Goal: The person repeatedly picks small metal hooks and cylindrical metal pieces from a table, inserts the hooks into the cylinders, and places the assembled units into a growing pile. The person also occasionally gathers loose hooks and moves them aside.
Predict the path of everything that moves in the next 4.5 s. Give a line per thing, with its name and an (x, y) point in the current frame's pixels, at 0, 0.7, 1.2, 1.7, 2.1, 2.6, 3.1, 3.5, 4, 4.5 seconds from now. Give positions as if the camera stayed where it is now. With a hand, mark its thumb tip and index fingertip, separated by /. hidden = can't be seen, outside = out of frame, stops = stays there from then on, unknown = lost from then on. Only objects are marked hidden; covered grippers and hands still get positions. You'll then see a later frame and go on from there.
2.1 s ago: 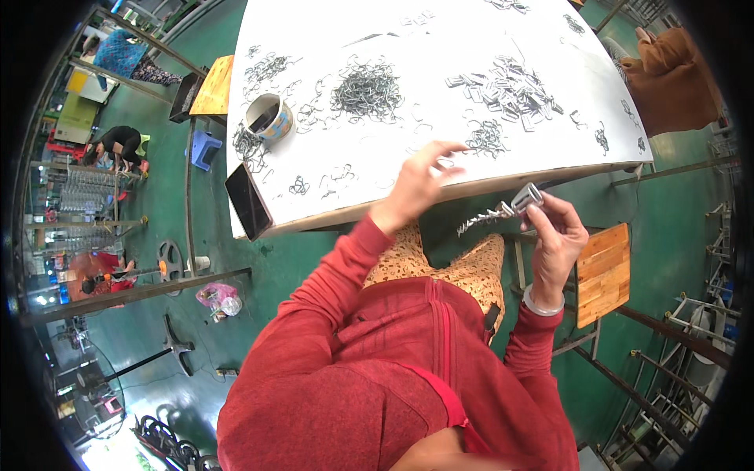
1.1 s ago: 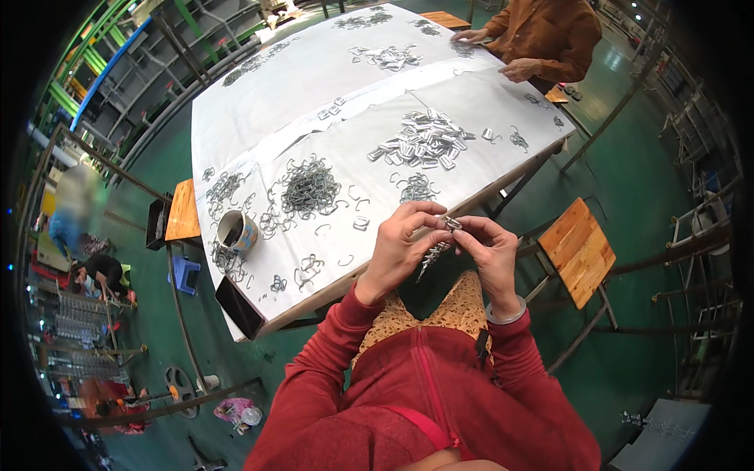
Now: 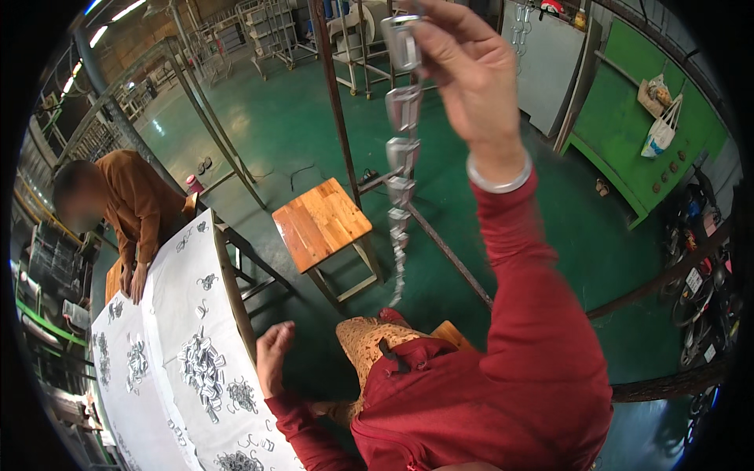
long chain of metal pieces and hooks: (402, 159) (431, 146) (446, 139) stops
short chain of metal pieces and hooks: hidden hidden hidden hidden hidden (215, 363) (222, 387) (237, 401) (241, 411) (235, 377)
left hand: (283, 329)/(290, 327) (300, 367)/(297, 359) (285, 349)/(281, 341) (227, 429)/(231, 437) (228, 433)/(229, 434) (227, 416)/(228, 413) (227, 395)/(222, 396) (237, 409)/(231, 405) (245, 414)/(242, 411) (257, 387)/(250, 388)

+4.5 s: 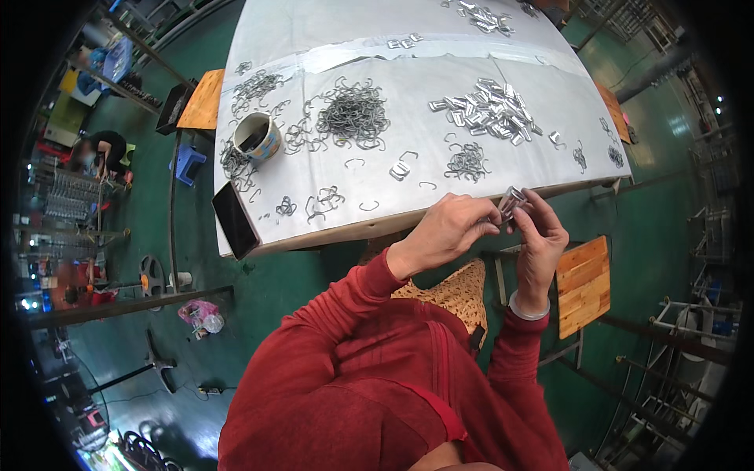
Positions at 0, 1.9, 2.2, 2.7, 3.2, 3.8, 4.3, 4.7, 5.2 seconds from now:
short chain of metal pieces and hooks: (509, 206) (499, 232) (493, 240) (489, 243) (476, 274) (487, 223) (494, 223) (500, 233) (497, 233)
shiny metal piece: hidden hidden hidden (532, 155) (519, 170) (493, 199) hidden hidden hidden
left hand: (492, 231)/(492, 222) (486, 236)/(493, 233) (486, 244)/(490, 236) (479, 248)/(484, 240) (480, 262)/(488, 258) (478, 233)/(482, 229) (468, 220)/(473, 204) (376, 145)/(375, 144) (448, 176)/(451, 173)
right hand: (517, 210)/(524, 189) (543, 206)/(542, 191) (528, 145)/(532, 131) (530, 156)/(530, 148) (513, 179)/(516, 170) (504, 204)/(501, 188) (517, 225)/(522, 213) (518, 226)/(523, 217) (512, 230)/(513, 220)

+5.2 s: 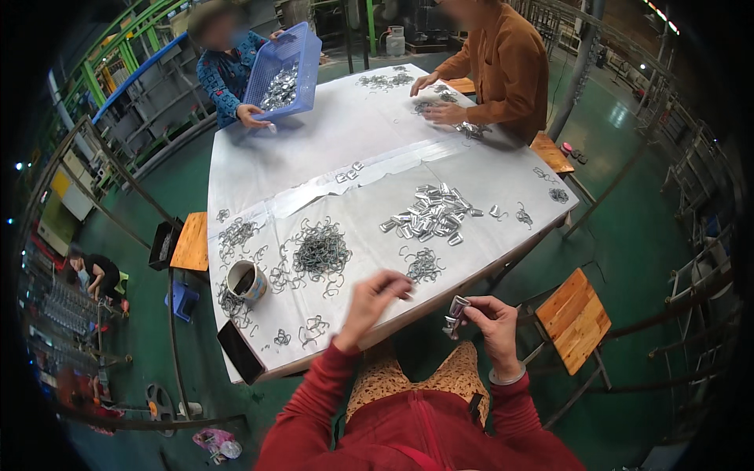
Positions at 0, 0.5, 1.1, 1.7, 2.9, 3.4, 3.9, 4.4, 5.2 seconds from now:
short chain of metal pieces and hooks: (455, 316) (465, 317) hidden hidden (451, 313) (441, 321) (438, 318) (433, 323) (428, 324)
left hand: (401, 285)/(404, 282) (461, 323)/(460, 313) (438, 355)/(438, 346) (420, 352)/(422, 340) (397, 302)/(391, 290) (335, 236)/(334, 233) (414, 298)/(415, 297) (434, 315)/(439, 312) (428, 329)/(432, 322)
right hand: (467, 308)/(465, 300) (471, 319)/(470, 309) (350, 213)/(345, 205) (360, 160)/(359, 153) (470, 310)/(471, 300) (463, 305)/(462, 300) (455, 309)/(453, 297) (454, 311)/(450, 301) (460, 246)/(462, 236)

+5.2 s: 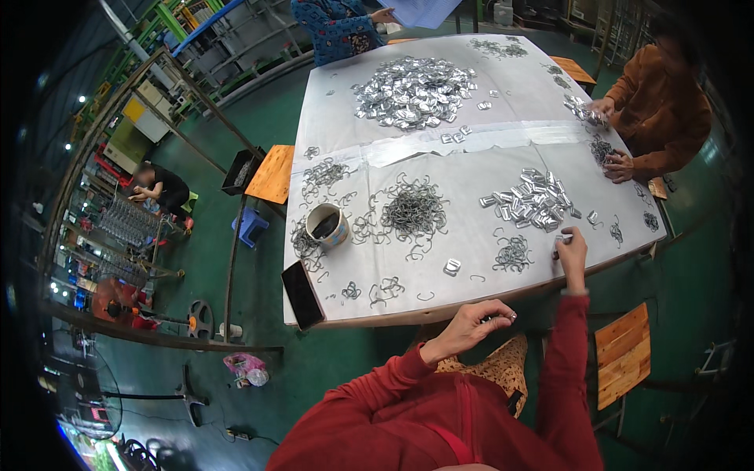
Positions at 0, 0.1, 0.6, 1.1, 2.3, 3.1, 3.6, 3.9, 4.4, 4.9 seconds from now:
short chain of metal pieces and hooks: (507, 318) (499, 314) (527, 309) (525, 306) (522, 320) (524, 335) (522, 335) (527, 338) (528, 337) (520, 328)
shiny metal piece: (563, 239) (549, 259) (537, 302) hidden hidden hidden hidden hidden hidden hidden
left hand: (506, 323)/(511, 317) (508, 320)/(511, 311) (526, 321)/(520, 300) (438, 231)/(438, 229) (444, 234)/(443, 230) (470, 237)/(468, 237) (469, 250)/(469, 250) (397, 233)/(400, 226) (513, 257)/(511, 254) (481, 244)/(479, 238)
right hand: (554, 243)/(558, 234) (551, 261)/(554, 247) (540, 311)/(547, 296) (546, 304)/(547, 293) (547, 319)/(547, 310) (544, 332)/(546, 322) (542, 330)/(543, 319) (549, 335)/(551, 323) (550, 335)/(552, 324) (550, 327)/(551, 315)

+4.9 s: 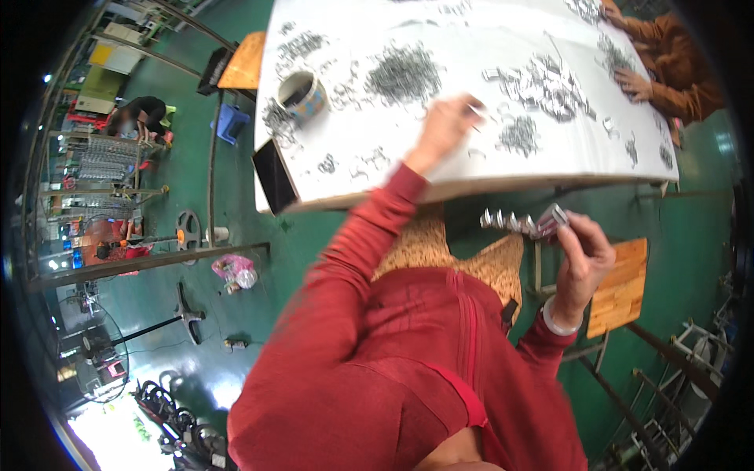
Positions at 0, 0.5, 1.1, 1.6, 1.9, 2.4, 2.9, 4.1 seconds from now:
left hand: (477, 119)/(476, 112) (347, 153)/(348, 148) (394, 122)/(391, 119) (470, 146)/(473, 148) (528, 221)/(532, 211) (518, 223)/(527, 220) (514, 235)/(522, 233) (405, 129)/(402, 128)
right hand: (560, 229)/(564, 214) (573, 230)/(575, 217) (562, 227)/(565, 215) (544, 230)/(548, 218) (542, 225)/(547, 211) (578, 181)/(576, 168) (563, 129)/(564, 121) (553, 229)/(562, 216)

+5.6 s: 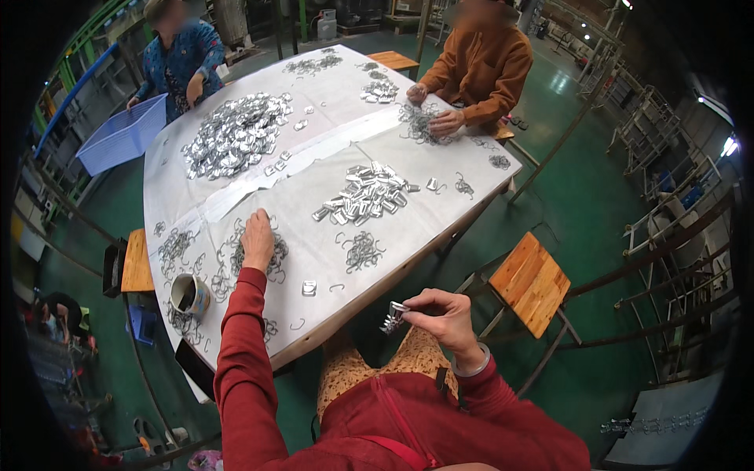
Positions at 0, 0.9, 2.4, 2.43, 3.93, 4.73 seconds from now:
left hand: (265, 227)/(265, 222) (324, 233)/(328, 232) (246, 304)/(246, 302) (243, 297)/(242, 294) (384, 322)/(383, 319) (389, 320)/(387, 313)
right hand: (408, 314)/(405, 305) (409, 325)/(410, 313) (419, 317)/(417, 305) (419, 316)/(417, 305) (414, 235)/(410, 229) (406, 293)/(403, 278)

